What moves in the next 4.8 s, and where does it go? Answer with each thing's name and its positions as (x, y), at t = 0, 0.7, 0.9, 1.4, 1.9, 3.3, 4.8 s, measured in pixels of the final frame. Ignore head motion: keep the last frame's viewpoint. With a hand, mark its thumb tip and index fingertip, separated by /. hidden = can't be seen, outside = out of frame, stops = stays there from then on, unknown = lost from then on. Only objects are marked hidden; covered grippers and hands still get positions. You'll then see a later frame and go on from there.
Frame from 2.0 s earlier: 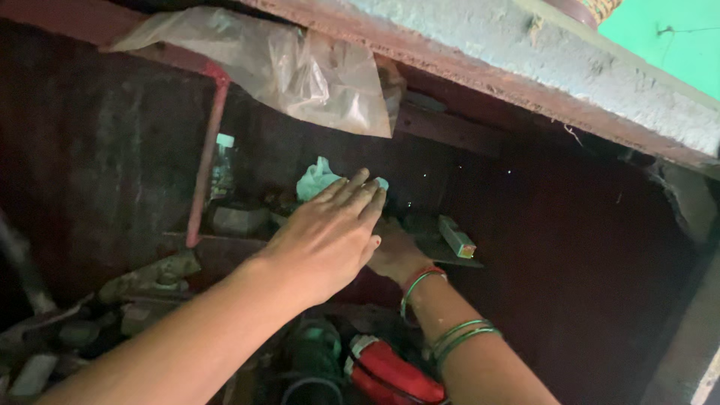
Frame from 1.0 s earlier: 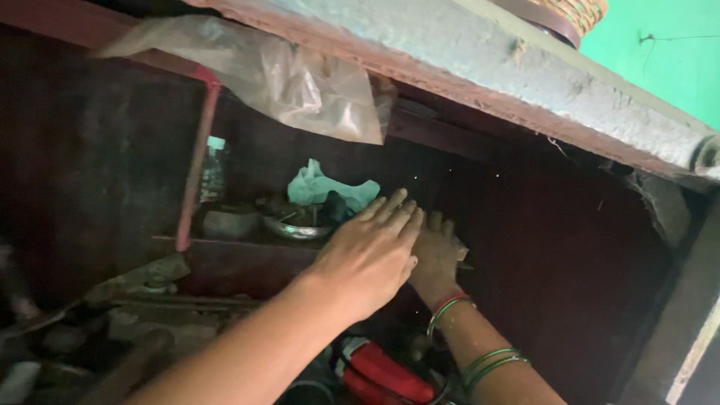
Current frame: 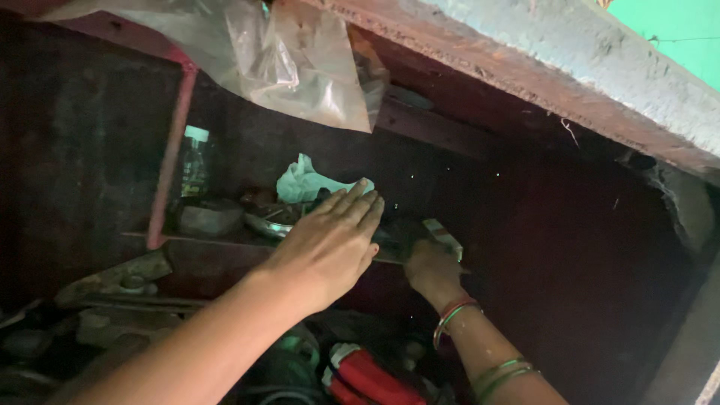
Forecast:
off-white cloth rag: hidden hidden hidden hidden hidden outside (346, 277)
left hand: (375, 242)/(376, 197) (363, 244)/(366, 197) (358, 241)/(360, 195) (352, 234)/(357, 185) (347, 234)/(354, 177) outside (304, 299)/(318, 237)
right hand: (414, 260)/(420, 260) (384, 247)/(386, 235) (351, 250)/(349, 237) (395, 199)/(387, 176) (409, 200)/(402, 173) outside (335, 294)/(342, 261)

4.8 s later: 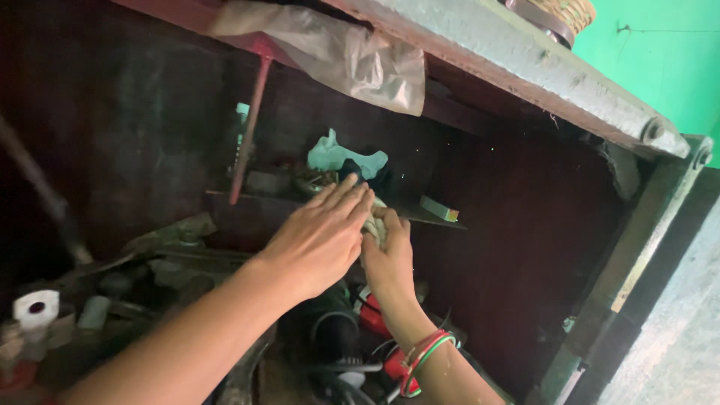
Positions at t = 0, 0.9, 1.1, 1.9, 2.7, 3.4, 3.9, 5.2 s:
off-white cloth rag: (376, 225) (399, 189) (400, 204) (386, 198) (365, 194) (397, 212) (379, 202) (289, 275)
left hand: (357, 233)/(365, 190) (380, 208)/(377, 176) (380, 210)/(376, 177) (339, 209)/(349, 164) (320, 197)/(331, 146) (340, 218)/(350, 166) (348, 216)/(360, 165) (280, 194)/(284, 136)
right hand: (369, 237)/(373, 213) (411, 202)/(416, 193) (405, 215)/(411, 206) (386, 198)/(394, 197) (360, 195)/(365, 179) (400, 202)/(401, 202) (384, 203)/(396, 199) (255, 233)/(258, 204)

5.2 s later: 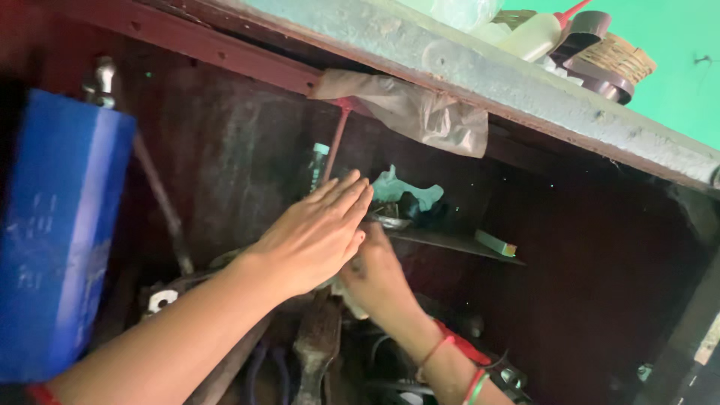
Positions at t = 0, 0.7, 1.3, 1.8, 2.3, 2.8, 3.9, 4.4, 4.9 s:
off-white cloth rag: (351, 298) (217, 328) stops
small steel bowl of hardware: (389, 217) (389, 217) (389, 217) (389, 217) (389, 217) (389, 217) (408, 220) (393, 218) (385, 217)
left hand: (360, 232)/(363, 188) (436, 264)/(440, 205) (488, 282)/(485, 219) (446, 277)/(450, 226) (442, 263)/(447, 222) (440, 259)/(445, 219) (391, 217)/(401, 179) (369, 223)/(378, 183) (349, 201)/(365, 162)
right hand: (335, 262)/(336, 238) (429, 266)/(437, 212) (482, 278)/(485, 224) (416, 313)/(418, 276) (419, 275)/(421, 246) (424, 254)/(425, 233) (410, 211)/(410, 209) (393, 228)/(396, 219) (374, 224)/(384, 201)

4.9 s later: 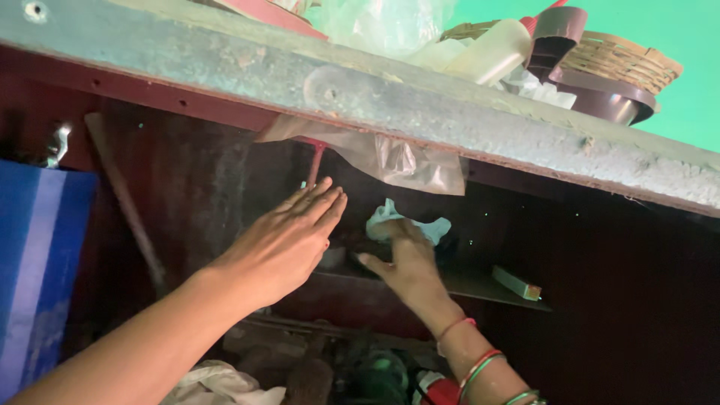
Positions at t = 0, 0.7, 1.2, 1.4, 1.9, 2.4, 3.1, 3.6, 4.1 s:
off-white cloth rag: (219, 386) (219, 386) (219, 386) (219, 386) (219, 386) outside (238, 386) outside outside
left hand: (322, 240)/(339, 195) (304, 257)/(319, 212) (300, 274)/(316, 229) (297, 282)/(304, 234) (262, 294)/(261, 240) (225, 322)/(218, 259) (185, 403)/(184, 313) outside/(185, 312) outside/(137, 310)
right hand: (363, 260)/(375, 233) (327, 259)/(331, 243) (329, 262)/(334, 236) (318, 266)/(328, 232) (272, 296)/(287, 248) outside/(224, 350) (294, 346)/(278, 331) outside/(215, 348) outside

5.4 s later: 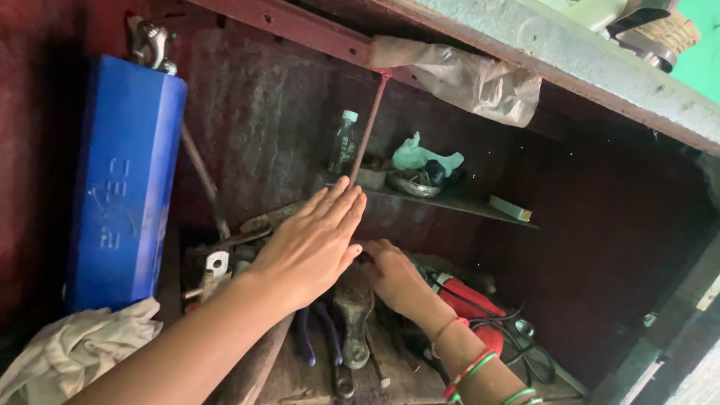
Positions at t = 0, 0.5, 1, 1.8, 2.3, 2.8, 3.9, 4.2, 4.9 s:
worn paintbrush: (354, 313) (354, 309) (443, 257) (500, 215) (495, 200) (505, 202) (474, 199) stops
left hand: (357, 247)/(356, 193) (366, 248)/(367, 199) (428, 236)/(428, 188) (506, 221)/(506, 173) (476, 206)/(480, 160) (457, 197)/(457, 150) (381, 177)/(385, 129) (373, 178)/(377, 130) (305, 213)/(312, 168)
right hand: (366, 269)/(359, 246) (340, 332)/(371, 285) (438, 269)/(439, 255) (487, 226)/(489, 219) (456, 196)/(471, 196) (447, 199)/(458, 185) (425, 197)/(410, 182) (393, 194)/(399, 167) (258, 277)/(260, 257)

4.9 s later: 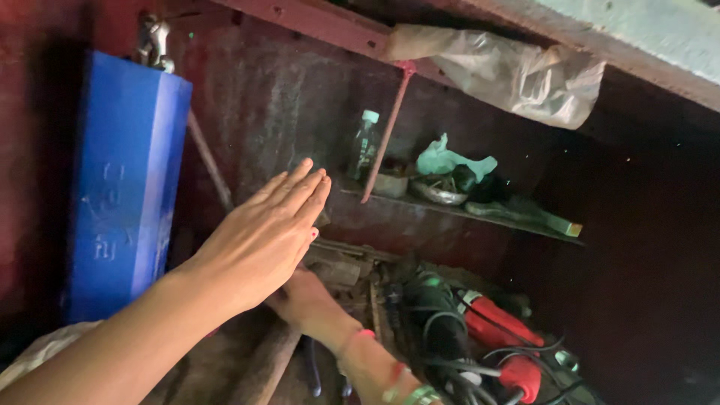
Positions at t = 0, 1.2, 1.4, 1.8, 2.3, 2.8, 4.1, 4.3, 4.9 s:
small brass valve with red handle: hidden hidden (380, 233) (430, 181) hidden hidden (398, 159) stops
left hand: (310, 231)/(320, 179) (324, 233)/(328, 177) (371, 240)/(375, 182) (407, 218)/(413, 165) (398, 210)/(402, 155) (374, 206)/(377, 155) (358, 212)/(357, 155) (360, 222)/(362, 164) (379, 235)/(379, 176)
right hand: (262, 296)/(266, 273) (267, 275)/(275, 244) (365, 242)/(393, 221) (417, 189)/(441, 161) (395, 166)/(399, 162) (389, 170)/(396, 160) (372, 204)/(372, 197) (290, 278)/(286, 253) (311, 263)/(315, 245)

